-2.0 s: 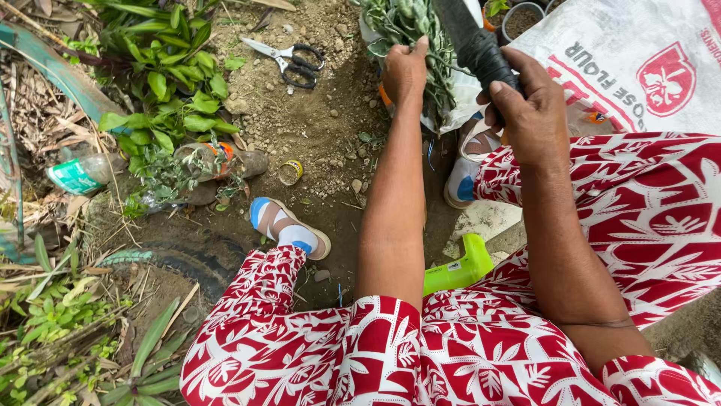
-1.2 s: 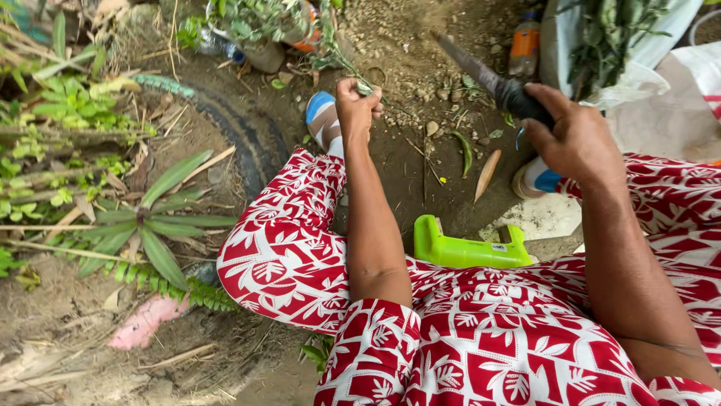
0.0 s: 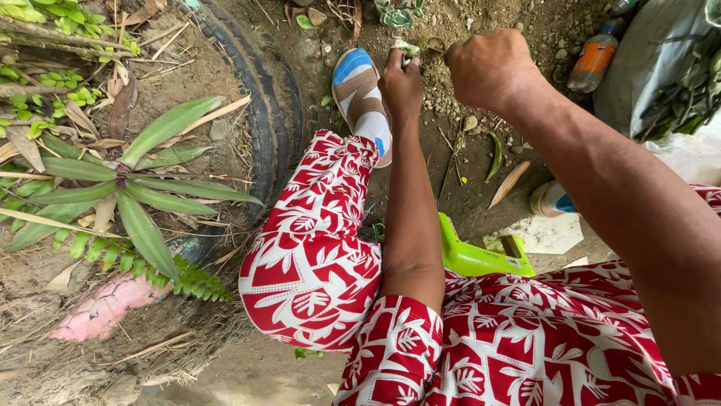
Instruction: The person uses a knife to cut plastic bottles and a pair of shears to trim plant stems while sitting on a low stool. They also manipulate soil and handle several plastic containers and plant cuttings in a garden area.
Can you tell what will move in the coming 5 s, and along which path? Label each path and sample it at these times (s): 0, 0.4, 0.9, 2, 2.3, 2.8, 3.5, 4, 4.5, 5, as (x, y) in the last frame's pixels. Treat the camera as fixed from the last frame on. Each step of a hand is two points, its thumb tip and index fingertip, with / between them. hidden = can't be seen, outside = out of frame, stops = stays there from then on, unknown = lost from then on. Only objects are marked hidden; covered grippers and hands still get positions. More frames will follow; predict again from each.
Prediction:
black-handled knife: (448, 58) (441, 46) (448, 48) (487, 69) (490, 71) (459, 63) (459, 54) (463, 52) (479, 56) (483, 62)
variegated plant cutting: (407, 48) (409, 51) (425, 50) (434, 36) (433, 38) (422, 40) (429, 49) (428, 55) (425, 54) (434, 22)
left hand: (414, 58)/(410, 52) (413, 60)/(411, 51) (425, 59)/(423, 49) (425, 52)/(430, 41) (423, 57)/(426, 48) (416, 57)/(417, 47) (421, 49)/(425, 52) (421, 48)/(429, 53) (420, 49)/(425, 51) (423, 46)/(425, 36)
right hand: (469, 68)/(481, 74) (470, 45)/(476, 47) (466, 56)/(481, 55) (505, 84)/(517, 70) (511, 86)/(519, 73) (474, 87)/(484, 84) (484, 57)/(483, 56) (491, 62)/(500, 60) (506, 71)/(512, 63) (506, 76)/(513, 64)

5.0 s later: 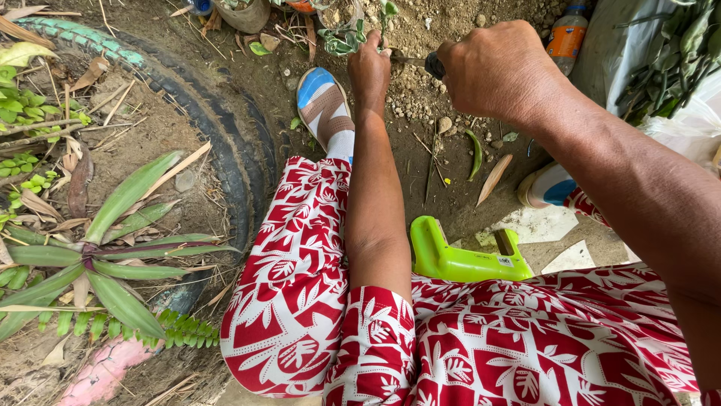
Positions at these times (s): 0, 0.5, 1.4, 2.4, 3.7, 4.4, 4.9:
black-handled knife: (431, 64) (423, 67) (423, 63) (425, 74) (424, 70) (416, 63) (418, 66)
variegated plant cutting: (385, 20) (388, 18) (391, 17) (393, 16) (396, 47) (396, 41) (369, 43)
left hand: (379, 46)/(380, 36) (379, 49)/(379, 34) (384, 47)/(383, 31) (383, 50)/(380, 35) (375, 55)/(379, 43) (374, 63)/(379, 45) (380, 68)/(369, 47)
right hand: (457, 76)/(463, 61) (452, 81)/(450, 64) (457, 103)/(450, 66) (447, 107)/(436, 83) (457, 89)/(435, 66) (448, 79)/(438, 68) (452, 80)/(441, 64)

